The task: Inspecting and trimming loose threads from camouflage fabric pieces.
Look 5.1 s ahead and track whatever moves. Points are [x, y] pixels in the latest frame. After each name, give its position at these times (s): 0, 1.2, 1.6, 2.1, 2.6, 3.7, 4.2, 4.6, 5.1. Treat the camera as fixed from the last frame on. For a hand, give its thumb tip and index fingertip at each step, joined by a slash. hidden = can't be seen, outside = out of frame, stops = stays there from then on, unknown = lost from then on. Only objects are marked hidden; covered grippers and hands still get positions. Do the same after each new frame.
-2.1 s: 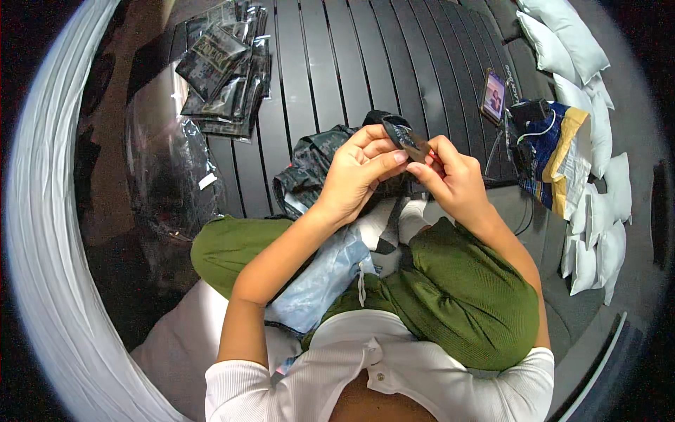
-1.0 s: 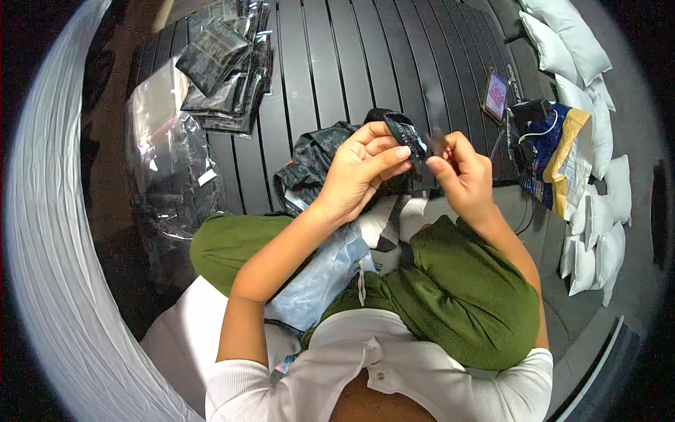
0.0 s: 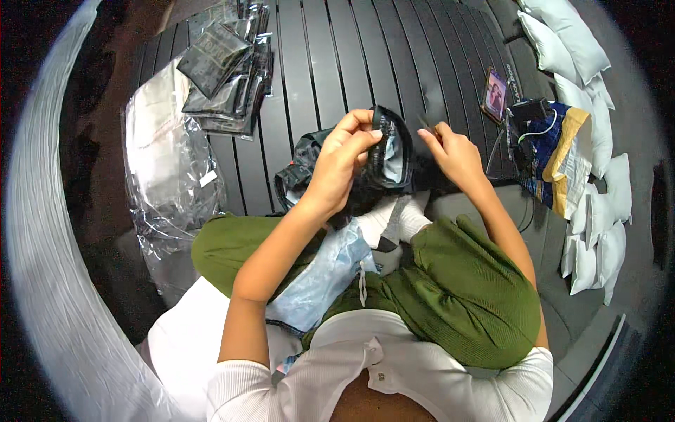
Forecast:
camouflage fabric piece with red logo: [364, 177] [363, 167] [349, 164] [339, 147] [256, 191] [378, 146] [383, 148] [379, 146] [377, 144]
red-handled thread snips: [431, 130] [493, 155] stops
left hand: [380, 133]/[384, 123] [351, 124]/[367, 112] [319, 106]/[336, 94] [208, 93]/[220, 78] [69, 125]/[66, 97] [268, 152]/[252, 156] [291, 167]/[272, 173] [290, 164]/[279, 175] [261, 155]/[255, 153]
right hand: [428, 134]/[442, 142] [457, 152]/[447, 130] [391, 189]/[402, 170] [431, 163]/[452, 153] [397, 258]/[398, 238] [467, 172]/[474, 180] [457, 126]/[462, 127] [447, 106]/[455, 105] [446, 101]/[448, 100]

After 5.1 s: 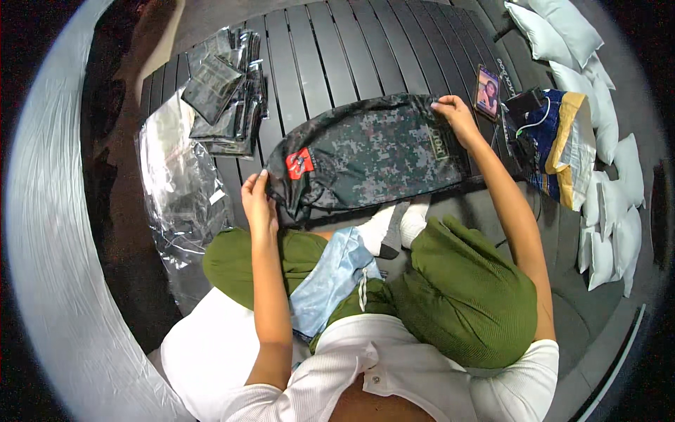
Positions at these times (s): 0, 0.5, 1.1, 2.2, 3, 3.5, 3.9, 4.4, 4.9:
camouflage fabric piece with red logo: [369, 154] [328, 128] [343, 149] [327, 168] [341, 190] [345, 185] [319, 174] [312, 177] [307, 177]
red-handled thread snips: [472, 151] [472, 151] [472, 151] [472, 151] [469, 149] [463, 154] [434, 176] [416, 159] [405, 174]
left hand: [261, 173]/[257, 172] [221, 173]/[178, 152] [281, 183]/[277, 168] [375, 187]/[381, 203] [355, 159]/[353, 159] [350, 156]/[366, 163] [366, 161]/[377, 170] [375, 172]/[376, 171] [380, 181]/[378, 171]
right hand: [436, 104]/[439, 103] [478, 100]/[460, 83] [434, 152]/[417, 106] [407, 163]/[392, 141] [467, 156]/[473, 147] [468, 158]/[468, 146] [431, 166]/[425, 162] [408, 160]/[409, 163] [397, 191]/[405, 179]

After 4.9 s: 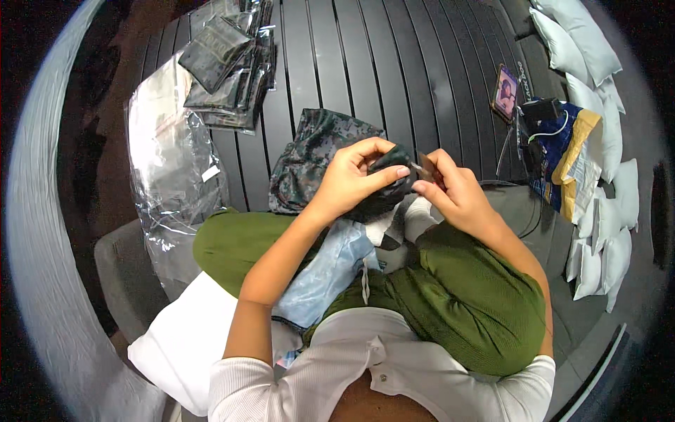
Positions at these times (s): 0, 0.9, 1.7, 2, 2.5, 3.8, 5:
red-handled thread snips: [426, 169] [424, 167] [437, 182] [446, 174] [442, 170] [441, 174] [421, 172]
left hand: [403, 174]/[401, 163] [407, 181]/[406, 171] [399, 173]/[392, 160] [397, 170]/[387, 161] [400, 180]/[381, 180] [396, 171]/[401, 141] [396, 163]/[409, 139]
right hand: [418, 186]/[427, 174] [416, 179]/[427, 179] [409, 193]/[412, 159] [416, 180]/[417, 144] [416, 178]/[411, 153] [417, 184]/[414, 162] [412, 185]/[430, 171]

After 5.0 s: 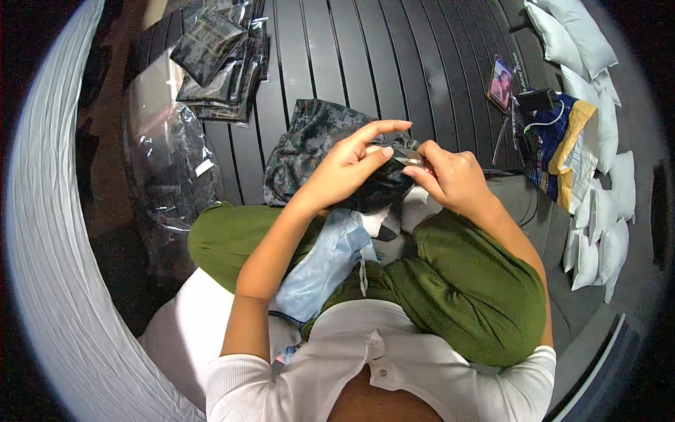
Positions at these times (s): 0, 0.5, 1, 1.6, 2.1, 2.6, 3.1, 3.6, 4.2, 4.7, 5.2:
camouflage fabric piece with red logo: [322, 148] [323, 148] [322, 149] [315, 150] [312, 152] [314, 146] [316, 146] [311, 149] [311, 150] stops
red-handled thread snips: [418, 160] [418, 162] [424, 163] [428, 163] [436, 156] [439, 157] [427, 163] [437, 149] [434, 149] [427, 157] [433, 158]
left hand: [392, 151]/[405, 127] [391, 152]/[404, 125] [390, 151]/[403, 125] [388, 144]/[396, 136] [383, 143]/[378, 127] [386, 159]/[399, 122] [387, 157]/[393, 109] [389, 147]/[394, 127] [396, 156]/[398, 129] [384, 146]/[381, 118] [393, 153]/[382, 112]
right hand: [409, 174]/[426, 159] [408, 176]/[427, 160] [413, 174]/[429, 160] [415, 174]/[430, 155] [422, 164]/[427, 138] [423, 166]/[429, 131] [414, 177]/[425, 150] [422, 156]/[433, 144] [419, 159]/[429, 148] [414, 170]/[425, 156] [419, 171]/[427, 153]

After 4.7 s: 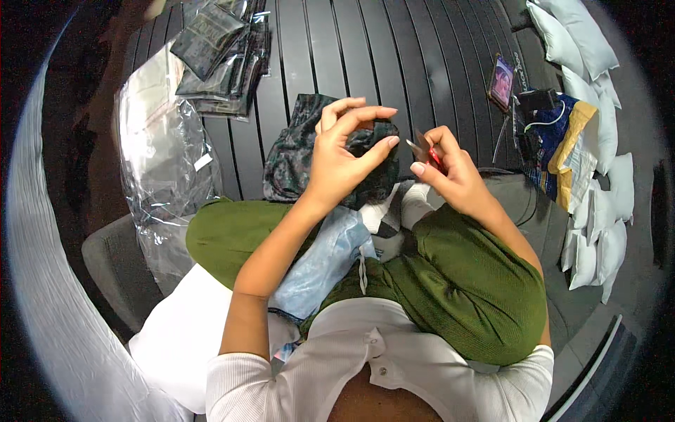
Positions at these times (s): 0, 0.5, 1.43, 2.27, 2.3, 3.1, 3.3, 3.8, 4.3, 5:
camouflage fabric piece with red logo: [309, 148] [310, 148] [318, 144] [317, 145] [317, 145] [322, 146] [321, 144] [328, 144] [420, 184] [402, 150]
red-handled thread snips: [429, 153] [435, 154] [428, 160] [435, 160] [434, 161] [442, 129] [433, 130] [442, 144] [449, 158] [449, 158]
left hand: [386, 141]/[384, 113] [396, 148]/[386, 107] [402, 163]/[400, 106] [405, 166]/[402, 106] [404, 166]/[402, 107] [401, 164]/[406, 123] [397, 159]/[408, 133] [402, 174]/[414, 151] [384, 195]/[388, 163] [398, 162]/[382, 86]
right hand: [416, 166]/[427, 152] [422, 167]/[430, 149] [415, 177]/[428, 158] [424, 172]/[433, 156] [422, 173]/[431, 158] [429, 135]/[436, 132] [429, 134]/[442, 128] [422, 178]/[405, 139] [537, 152]/[501, 136] [457, 116]/[407, 119]

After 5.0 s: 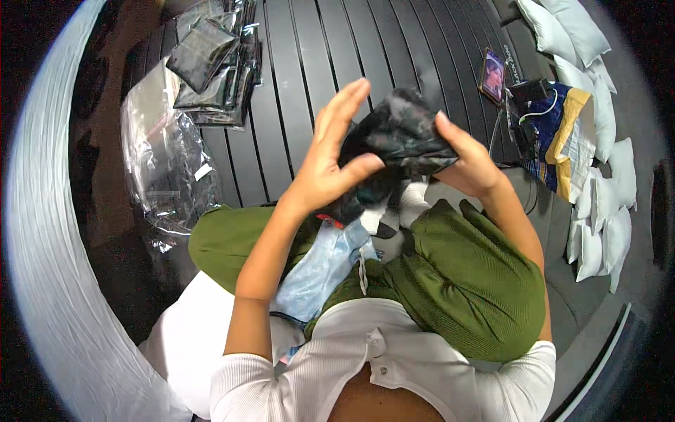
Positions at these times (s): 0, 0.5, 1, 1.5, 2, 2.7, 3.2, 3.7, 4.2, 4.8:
camouflage fabric piece with red logo: [388, 148] [412, 155] [389, 127] [392, 111] [400, 115] [418, 120] [431, 125] [422, 140] [404, 137] [359, 143]
left hand: [383, 160]/[364, 88] [343, 155]/[356, 137] [273, 96]/[280, 84] [316, 142]/[299, 137] [321, 120]/[314, 117] [324, 154]/[326, 116] [338, 167]/[356, 122] [331, 180]/[368, 106] [305, 159]/[328, 79] [174, 156]/[143, 96]
right hand: [440, 110]/[392, 118] [485, 109]/[421, 117] [516, 105]/[472, 94] [493, 110]/[478, 107] [495, 114]/[488, 113] [528, 117]/[515, 107] [524, 119]/[510, 111] [524, 120]/[512, 111] [523, 119]/[510, 110] [530, 120]/[516, 109]

